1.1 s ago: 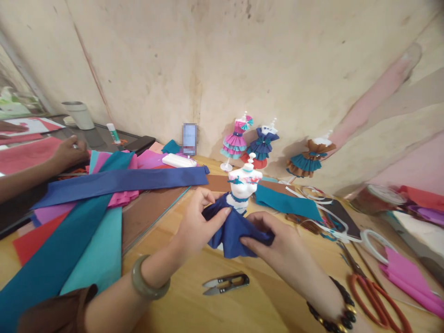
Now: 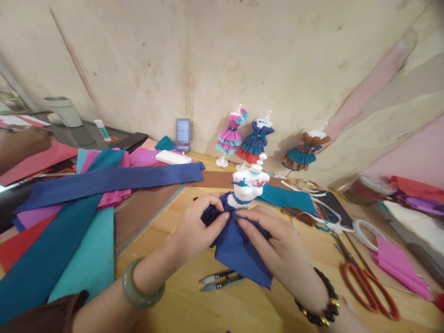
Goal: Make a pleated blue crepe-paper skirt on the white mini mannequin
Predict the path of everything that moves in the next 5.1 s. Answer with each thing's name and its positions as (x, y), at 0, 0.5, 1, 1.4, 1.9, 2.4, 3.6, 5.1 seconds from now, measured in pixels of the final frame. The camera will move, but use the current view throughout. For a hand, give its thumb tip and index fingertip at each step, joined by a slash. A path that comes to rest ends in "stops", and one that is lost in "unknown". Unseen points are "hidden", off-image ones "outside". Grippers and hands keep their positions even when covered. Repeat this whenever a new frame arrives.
white mini mannequin: (239, 201) (241, 203) (240, 202) (238, 203) (236, 205) (233, 205) (219, 195) (229, 199)
blue crepe-paper skirt: (237, 242) (235, 240) (234, 239) (235, 241) (233, 244) (231, 243) (221, 219) (227, 229)
left hand: (222, 213)/(221, 215) (224, 213)/(222, 214) (226, 214)/(220, 212) (231, 218)/(218, 207) (227, 214)/(216, 203) (228, 213)/(220, 195) (218, 196)/(212, 187) (224, 203)/(209, 179)
right hand: (242, 221)/(233, 219) (241, 215)/(240, 218) (242, 214)/(241, 219) (241, 215)/(241, 221) (240, 216)/(239, 223) (237, 218)/(240, 224) (237, 246)/(217, 241) (242, 213)/(249, 203)

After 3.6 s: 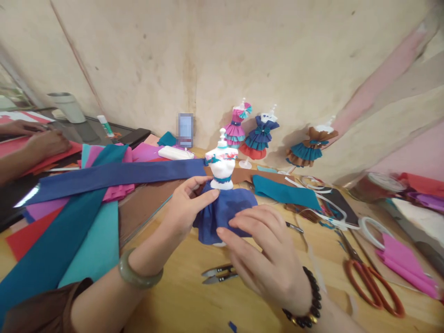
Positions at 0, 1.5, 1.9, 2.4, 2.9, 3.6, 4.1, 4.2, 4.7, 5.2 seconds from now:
white mini mannequin: (221, 190) (232, 193) stops
blue crepe-paper skirt: (223, 213) (229, 224) (230, 226) (222, 224) (230, 225) (230, 229) (235, 232) (233, 231) (228, 225) (230, 223)
left hand: (221, 191)/(214, 182) (226, 198)/(211, 174) (224, 201)/(221, 187) (225, 200)/(224, 186) (227, 203)/(225, 187) (230, 205)/(229, 189) (228, 205)/(227, 188) (228, 205)/(226, 187) (227, 203)/(208, 199) (226, 203)/(204, 202)
right hand: (239, 240)/(220, 234) (245, 207)/(252, 198) (241, 213)/(240, 215) (237, 222)/(229, 218) (245, 211)/(240, 211) (241, 215)/(234, 216) (241, 213)/(246, 206) (236, 217)/(246, 207) (237, 213)/(247, 209) (240, 212)/(244, 219)

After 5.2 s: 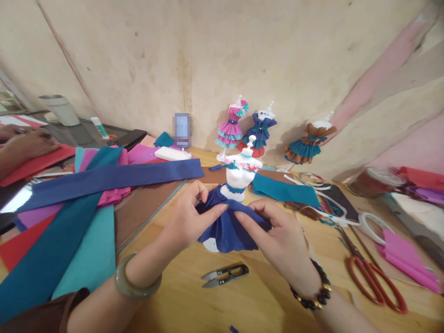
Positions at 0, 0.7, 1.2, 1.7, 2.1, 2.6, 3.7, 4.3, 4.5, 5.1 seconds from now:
white mini mannequin: (233, 195) (234, 199) (237, 199) (235, 196) (235, 197) (236, 198) (233, 202) (220, 191) (210, 187) (216, 197)
blue crepe-paper skirt: (228, 225) (229, 233) (229, 232) (228, 230) (231, 233) (231, 233) (228, 233) (223, 219) (218, 209) (217, 217)
left hand: (224, 204)/(201, 205) (225, 206)/(206, 206) (225, 207)/(210, 207) (224, 205)/(211, 202) (226, 209)/(214, 200) (226, 210)/(215, 200) (229, 210)/(218, 184) (218, 195)/(202, 177) (209, 183)/(192, 172) (216, 190)/(202, 179)
right hand: (238, 213)/(243, 220) (239, 218)/(236, 216) (239, 216)/(236, 216) (243, 216)/(240, 214) (239, 217)/(236, 222) (239, 213)/(233, 214) (238, 213)/(240, 218) (238, 212)/(243, 199) (229, 237)/(238, 217) (225, 251)/(212, 243)

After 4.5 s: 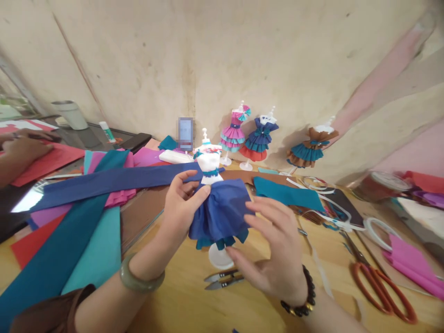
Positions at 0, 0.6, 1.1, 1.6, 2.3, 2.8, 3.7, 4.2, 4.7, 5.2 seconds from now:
white mini mannequin: (214, 190) (219, 199) (221, 201) (231, 207) (235, 208) (233, 210) (233, 206) (235, 208) stops
blue crepe-paper skirt: (221, 211) (220, 219) (221, 226) (231, 235) (231, 233) (229, 238) (230, 239) (232, 239) (231, 241) (230, 242)
left hand: (212, 185)/(196, 175) (219, 193)/(205, 181) (223, 195)/(209, 182) (233, 205)/(221, 189) (232, 222)/(229, 187) (234, 215)/(227, 188) (233, 210)/(224, 186) (234, 215)/(225, 185) stops
right hand: (232, 238)/(240, 219) (228, 253)/(215, 244) (247, 243)/(232, 233) (242, 213)/(247, 207) (238, 214)/(248, 203) (236, 215)/(247, 206) (243, 220)/(241, 219) (247, 216)/(242, 223) (240, 223)/(236, 225) (242, 220)/(238, 220)

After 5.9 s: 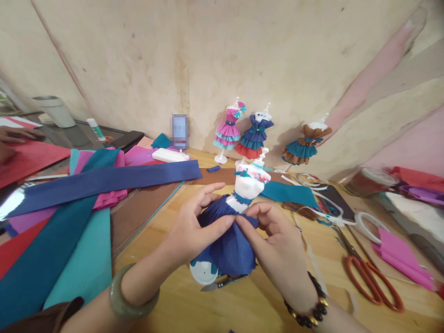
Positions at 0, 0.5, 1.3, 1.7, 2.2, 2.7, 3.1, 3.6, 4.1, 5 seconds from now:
white mini mannequin: (234, 207) (221, 204) (218, 204) (215, 200) (216, 200) (219, 202) (219, 202) (226, 206) (226, 206) (229, 207)
blue crepe-paper skirt: (228, 242) (218, 230) (212, 225) (213, 228) (216, 228) (219, 230) (218, 233) (224, 240) (223, 240) (227, 243)
left hand: (234, 216)/(225, 187) (223, 201)/(211, 178) (218, 199)/(207, 183) (217, 197)/(204, 179) (217, 200)/(204, 180) (219, 202)/(208, 182) (220, 202)/(208, 182) (226, 207)/(214, 185) (225, 209)/(214, 182) (228, 215)/(217, 184)
right hand: (240, 216)/(247, 219) (243, 229)/(242, 205) (218, 262)/(207, 260) (235, 227)/(236, 226) (223, 224)/(237, 196) (225, 223)/(237, 193) (225, 223)/(231, 196) (240, 212)/(249, 196) (244, 214)/(250, 197) (239, 217)/(249, 194)

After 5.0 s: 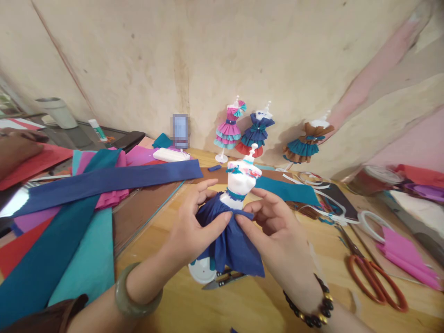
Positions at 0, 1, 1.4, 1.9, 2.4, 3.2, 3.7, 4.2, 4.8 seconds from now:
white mini mannequin: (230, 206) (229, 206) (231, 207) (231, 208) (234, 210) (216, 202) (213, 201) (213, 200) (228, 204)
blue crepe-paper skirt: (228, 241) (227, 242) (229, 242) (227, 244) (229, 248) (218, 232) (211, 227) (208, 224) (223, 236)
left hand: (228, 213)/(217, 183) (226, 213)/(217, 184) (228, 215)/(219, 187) (227, 213)/(220, 188) (227, 215)/(224, 192) (219, 194)/(206, 178) (215, 192)/(203, 181) (214, 190)/(203, 180) (227, 210)/(213, 180)
right hand: (239, 216)/(249, 193) (242, 216)/(251, 198) (242, 215)/(251, 199) (239, 217)/(251, 199) (240, 215)/(256, 193) (259, 215)/(256, 196) (239, 252)/(218, 253) (225, 260)/(207, 260) (239, 214)/(241, 213)

